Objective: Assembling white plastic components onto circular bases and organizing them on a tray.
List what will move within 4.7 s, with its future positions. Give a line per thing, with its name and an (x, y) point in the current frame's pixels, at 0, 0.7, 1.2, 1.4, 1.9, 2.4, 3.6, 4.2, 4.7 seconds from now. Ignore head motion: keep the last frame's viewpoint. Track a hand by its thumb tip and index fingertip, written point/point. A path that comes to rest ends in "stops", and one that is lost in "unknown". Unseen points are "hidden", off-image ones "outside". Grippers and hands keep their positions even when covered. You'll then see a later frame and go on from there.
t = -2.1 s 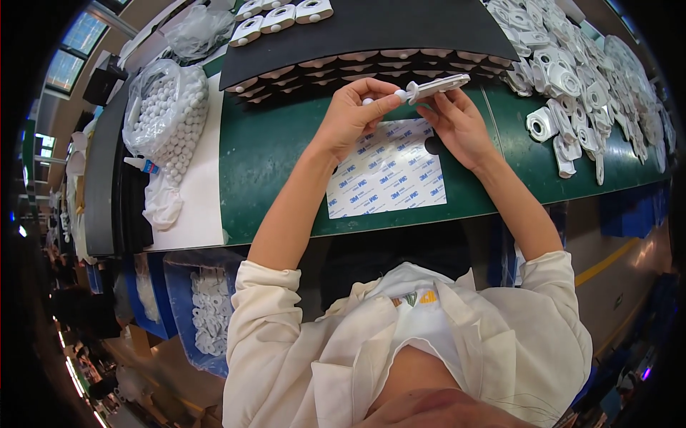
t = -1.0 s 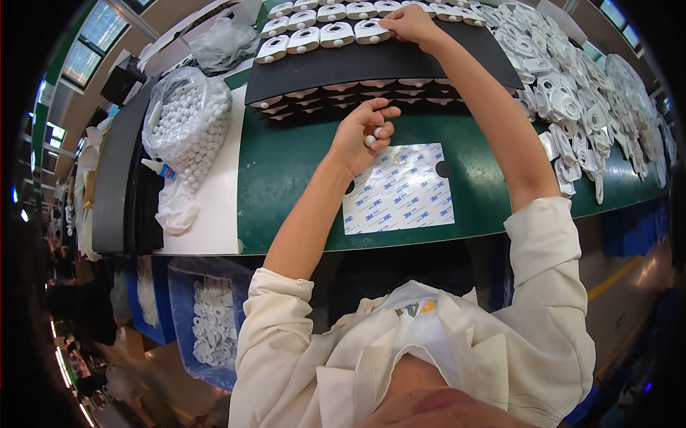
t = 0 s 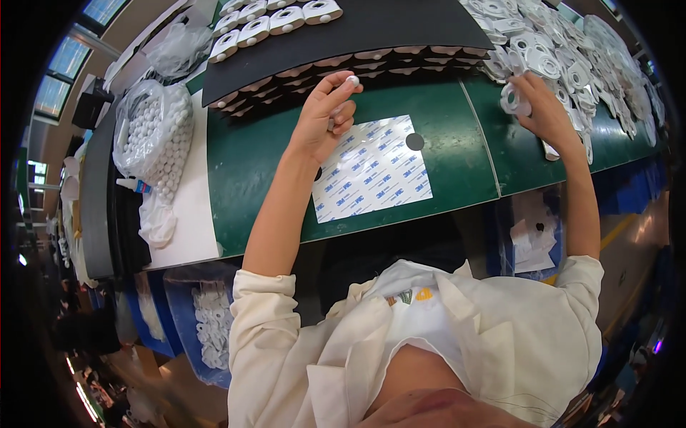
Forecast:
white plastic bracket with round hole: (514, 101) (370, 120) (371, 126) (364, 134) (413, 85) (411, 85) (371, 2) (321, 14) (321, 14)
handful of small white balls: (336, 112) (331, 116) (332, 116) (334, 117) (369, 90) (376, 99) (339, 111) (337, 112) (336, 120)
left hand: (350, 80)/(355, 77) (344, 78)/(349, 72) (344, 81)/(350, 67) (346, 81)/(353, 67) (374, 99)/(374, 82) (383, 107)/(378, 94) (355, 83)/(356, 77) (341, 76)/(353, 84) (353, 82)/(359, 80)
right hand: (529, 112)/(514, 82) (386, 126)/(381, 116) (389, 129)/(385, 121) (384, 132)/(380, 121) (417, 93)/(405, 82) (416, 93)/(404, 84) outside (489, 27)/(488, 15) (513, 100)/(513, 83)

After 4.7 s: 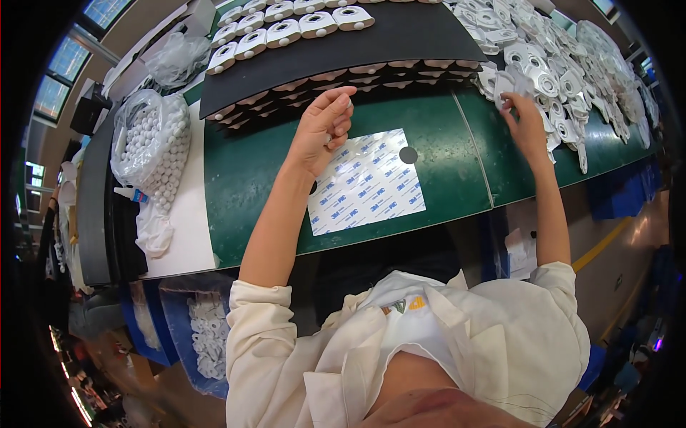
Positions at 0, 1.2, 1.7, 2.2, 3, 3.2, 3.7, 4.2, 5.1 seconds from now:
white plastic bracket with round hole: (506, 90) (400, 116) (366, 133) (360, 147) (408, 98) (405, 99) (386, 62) (387, 12) (386, 15)
handful of small white balls: (330, 134) (329, 134) (328, 132) (327, 133) (374, 113) (375, 114) (352, 112) (332, 111) (349, 101)
left hand: (347, 96)/(353, 94) (346, 94)/(352, 89) (342, 94)/(347, 88) (340, 93)/(347, 84) (375, 122)/(376, 106) (379, 124)/(376, 109) (366, 111)/(362, 99) (328, 99)/(337, 91) (342, 94)/(353, 94)
right hand: (504, 110)/(505, 93) (419, 128)/(410, 114) (381, 139)/(377, 131) (379, 144)/(374, 135) (412, 105)/(398, 97) (410, 106)/(397, 97) (404, 70)/(398, 49) (397, 3)/(400, 7) (490, 91)/(501, 80)

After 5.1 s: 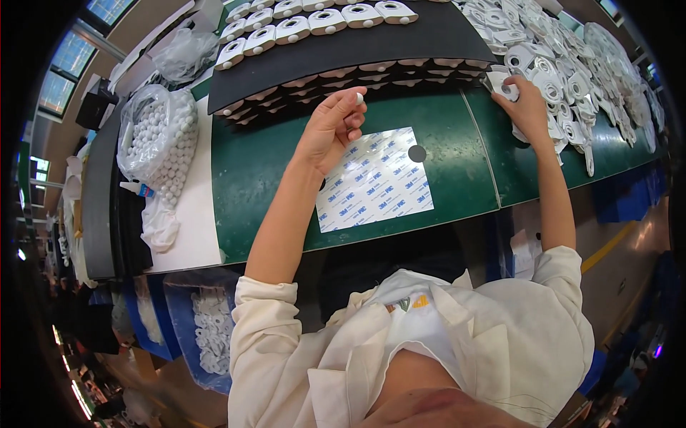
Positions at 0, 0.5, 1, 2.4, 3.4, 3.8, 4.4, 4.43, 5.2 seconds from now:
white plastic bracket with round hole: (504, 88) (499, 126) (449, 128) (406, 106) (417, 105) (439, 7) (431, 15) stops
left hand: (351, 91)/(363, 91) (360, 95)/(368, 88) (355, 97)/(361, 84) (359, 98)/(362, 85) (393, 137)/(375, 138) (349, 89)/(361, 102) (200, 66)/(194, 64) (179, 68)/(172, 68) (155, 117)/(152, 119)
right hand: (499, 91)/(509, 81) (503, 119)/(520, 129) (459, 137)/(463, 127) (409, 111)/(399, 104) (422, 107)/(411, 98) (449, 3)/outside (503, 48)/(501, 42) (511, 59)/(508, 52) (510, 113)/(508, 86)

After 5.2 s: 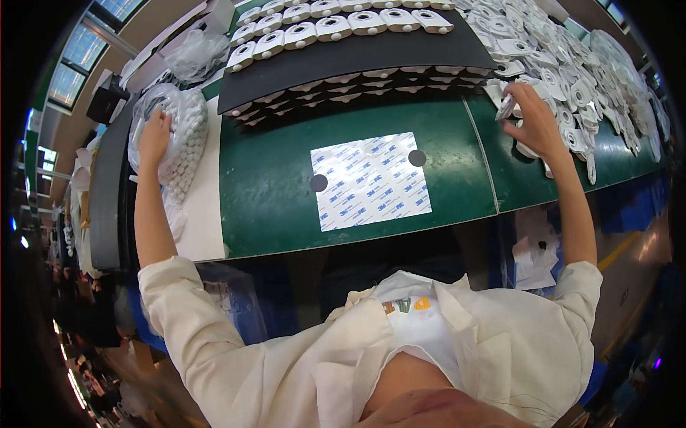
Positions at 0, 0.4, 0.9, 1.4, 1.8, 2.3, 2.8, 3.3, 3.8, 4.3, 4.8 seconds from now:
white plastic bracket with round hole: (508, 105) (454, 116) (376, 133) (377, 138) (386, 133) (416, 100) (415, 101) (415, 102) (413, 96) (465, 18) (457, 18)
handful of small white balls: hidden (134, 128) (167, 117) (334, 110) (339, 118) (371, 105) (360, 119) (355, 121) (359, 122) (345, 120) (345, 118)
left hand: (165, 115)/(162, 117) (127, 115)/(127, 111) (153, 107)/(155, 98) (327, 81)/(340, 77) (339, 87)/(351, 81) (369, 104)/(374, 100) (381, 119)/(381, 104) (382, 124)/(380, 108) (390, 127)/(377, 126) (347, 103)/(352, 95) (351, 107)/(351, 94)
right hand: (510, 120)/(508, 93) (474, 124)/(470, 113) (388, 138)/(382, 130) (393, 138)/(391, 133) (396, 136)/(391, 127) (422, 107)/(409, 99) (421, 107)/(408, 98) (420, 108)/(407, 99) (422, 106)/(414, 90) (475, 12)/(476, 9) (449, 13)/(452, 5)

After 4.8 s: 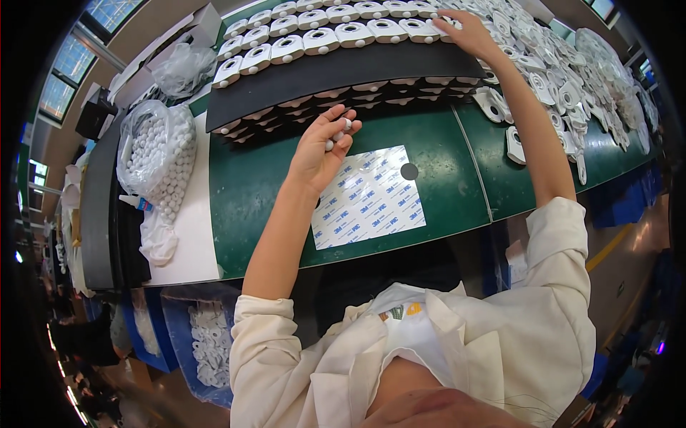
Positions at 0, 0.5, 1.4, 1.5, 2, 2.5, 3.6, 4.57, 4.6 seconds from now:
white plastic bracket with round hole: hidden hidden (514, 93) (517, 93) (391, 138) (371, 153) hidden (273, 63) (260, 72)
left hand: (343, 121)/(343, 108) (337, 111)/(342, 108) (330, 105)/(343, 112) (330, 103)/(344, 112) (336, 106)/(340, 97) (335, 106)/(343, 102) (378, 139)/(372, 125) (350, 104)/(355, 114) (345, 103)/(352, 113)
right hand: (439, 22)/(442, 14) (428, 26)/(427, 14) (500, 104)/(507, 99) (510, 105)/(516, 102) (413, 141)/(405, 131) (388, 153)/(384, 147) unknown

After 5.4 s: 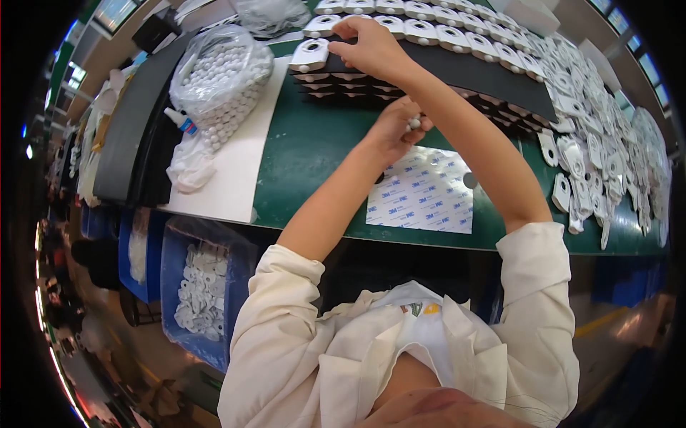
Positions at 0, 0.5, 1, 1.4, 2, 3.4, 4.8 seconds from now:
white plastic bracket with round hole: (549, 148) (549, 149) (507, 173) (495, 163) (442, 148) (486, 130) (343, 52)
left hand: (427, 102)/(428, 102) (433, 97)/(440, 102) (439, 112)/(442, 106) (437, 106)/(441, 106) (430, 100)/(431, 97) (455, 141)/(453, 125) (424, 122)/(432, 105)
right hand: (335, 47)/(342, 31) (549, 153)/(554, 139) (511, 202)/(506, 180) (509, 178)/(504, 164) (453, 157)/(451, 150) (486, 137)/(477, 126) (353, 46)/(359, 39)

